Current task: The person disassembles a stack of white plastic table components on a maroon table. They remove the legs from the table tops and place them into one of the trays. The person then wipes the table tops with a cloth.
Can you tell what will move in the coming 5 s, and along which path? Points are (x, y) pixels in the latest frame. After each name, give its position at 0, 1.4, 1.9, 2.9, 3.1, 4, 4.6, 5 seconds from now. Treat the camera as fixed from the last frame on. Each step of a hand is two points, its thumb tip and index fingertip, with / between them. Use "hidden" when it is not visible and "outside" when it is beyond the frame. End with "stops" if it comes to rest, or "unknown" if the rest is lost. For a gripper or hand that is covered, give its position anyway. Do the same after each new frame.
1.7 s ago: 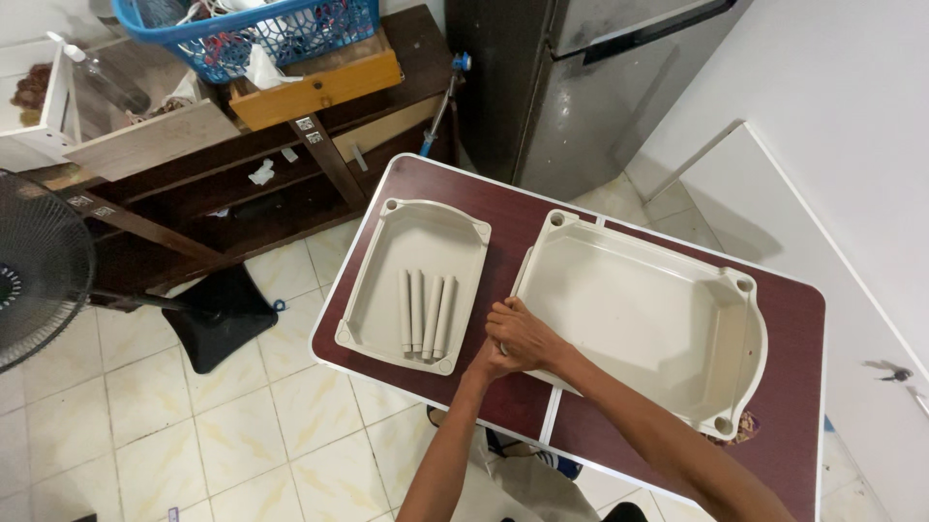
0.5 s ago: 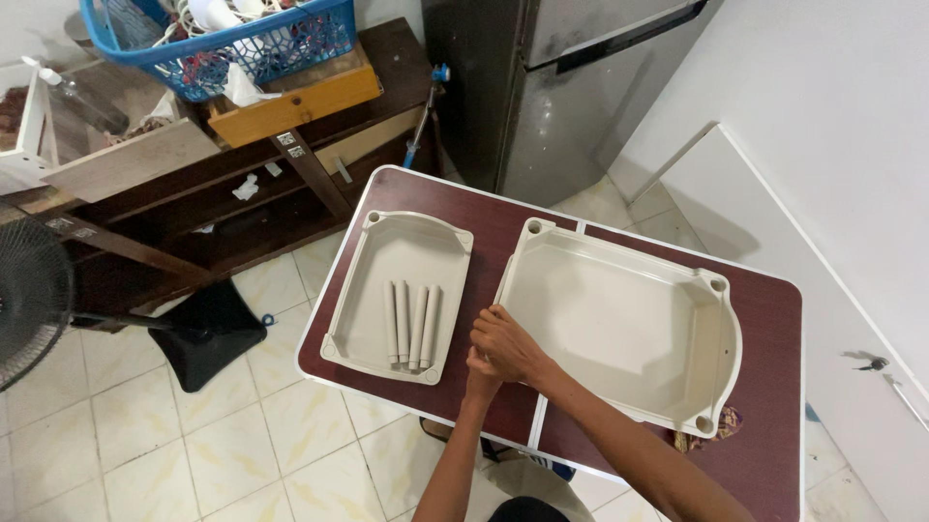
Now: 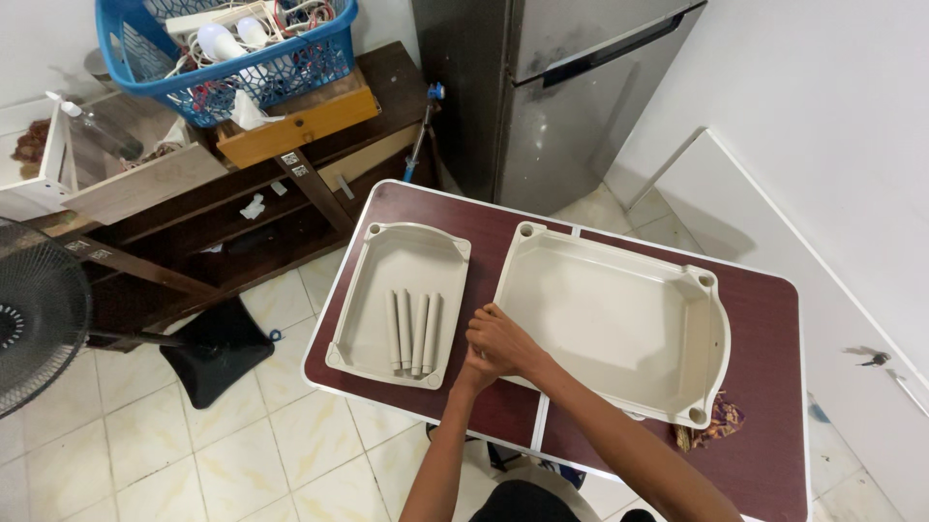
large white plastic tray stack: (610, 323) (617, 324) (618, 318) (623, 326) (623, 329) (622, 325) (607, 323) (591, 316)
left hand: (513, 356)/(500, 325) (582, 269)/(589, 234) (517, 278)/(522, 235) (580, 226)/(613, 205) (582, 229)/(615, 207) (562, 325)/(531, 286) (538, 271)/(547, 226) (542, 254)/(556, 217)
right hand: (472, 354)/(484, 350) (721, 287)/(743, 263) (708, 309)/(730, 276) (713, 394)/(753, 371) (711, 399)/(753, 383) (657, 280)/(670, 250) (679, 330)/(694, 320) (653, 349)/(668, 348)

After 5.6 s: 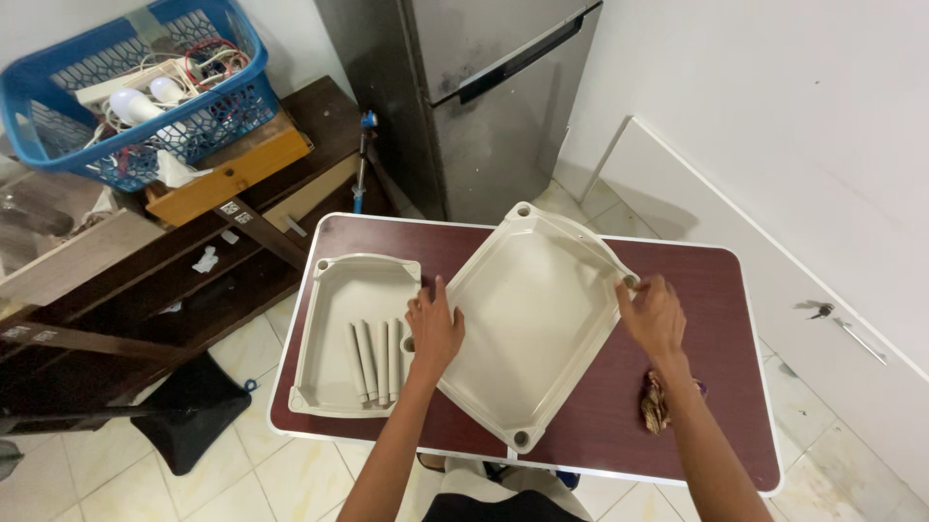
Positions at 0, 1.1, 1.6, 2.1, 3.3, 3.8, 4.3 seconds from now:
large white plastic tray stack: (521, 322) (540, 323) (552, 316) (551, 311) (541, 311) (555, 314) (545, 318)
left hand: (457, 311)/(437, 279) (438, 336)/(413, 291) (443, 301)/(436, 260) (444, 292)/(436, 261) (455, 296)/(437, 257) (571, 308)/(559, 261) (645, 380)/(646, 370)
right hand: (619, 287)/(639, 286) (638, 277)/(644, 262) (654, 303)/(659, 294) (654, 303)/(662, 293) (650, 306)/(660, 289) (675, 382)/(686, 358) (616, 374)/(632, 350)

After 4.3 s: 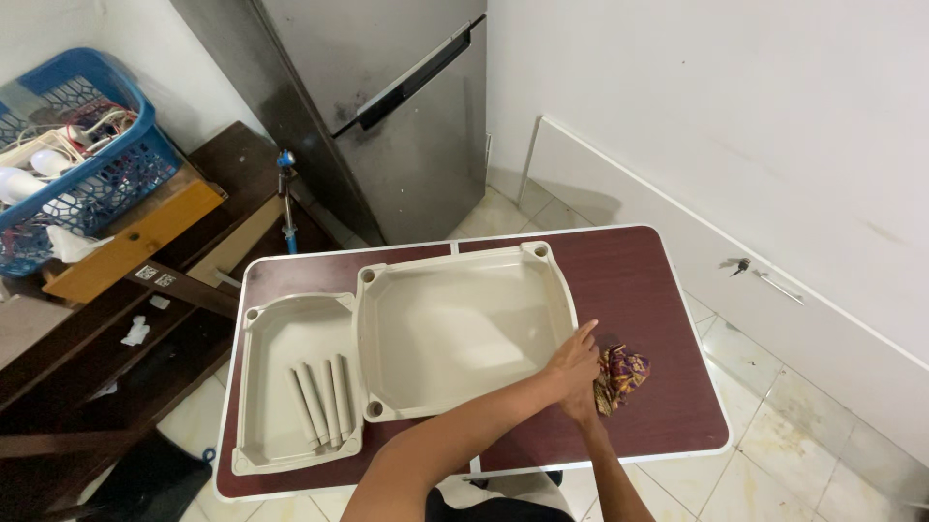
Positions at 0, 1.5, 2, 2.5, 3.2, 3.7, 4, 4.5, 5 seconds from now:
large white plastic tray stack: (466, 332) (468, 324) (472, 326) (470, 323) (468, 327) (467, 326) (460, 330) (453, 342) (437, 351)
left hand: (576, 375)/(576, 365) (572, 393)/(571, 378) (570, 395)/(577, 384) (571, 378)/(594, 369) (579, 373)/(575, 373) (592, 373)/(599, 367) (543, 367)/(550, 344) (343, 365)/(325, 339) (382, 439)/(371, 405)
right hand: (549, 374)/(560, 347) (544, 372)/(570, 339) (550, 365)/(558, 342) (545, 364)/(553, 338) (541, 369)/(551, 339) (540, 377)/(546, 343) (581, 383)/(576, 352) (525, 266)/(532, 244) (329, 386)/(323, 365)

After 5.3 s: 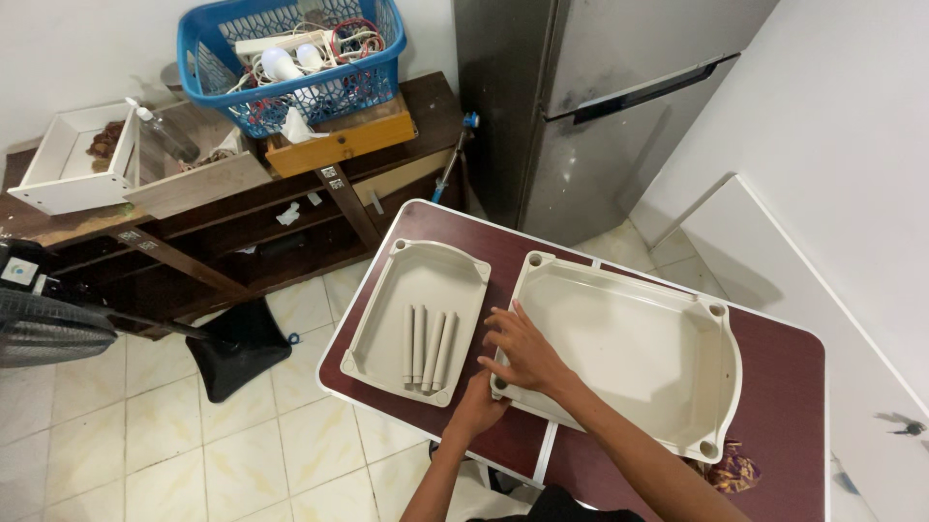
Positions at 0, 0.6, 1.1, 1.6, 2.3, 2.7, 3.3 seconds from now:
left hand: (512, 395)/(508, 380) (511, 384)/(508, 367) (528, 374)/(521, 357) (530, 376)/(520, 348) (526, 381)/(514, 356) (520, 370)/(509, 358) (490, 401)/(485, 345)
right hand: (483, 361)/(489, 347) (476, 381)/(491, 366) (490, 384)/(498, 369) (492, 382)/(500, 369) (488, 386)/(497, 373) (489, 378)/(494, 372) (488, 361)/(493, 349)

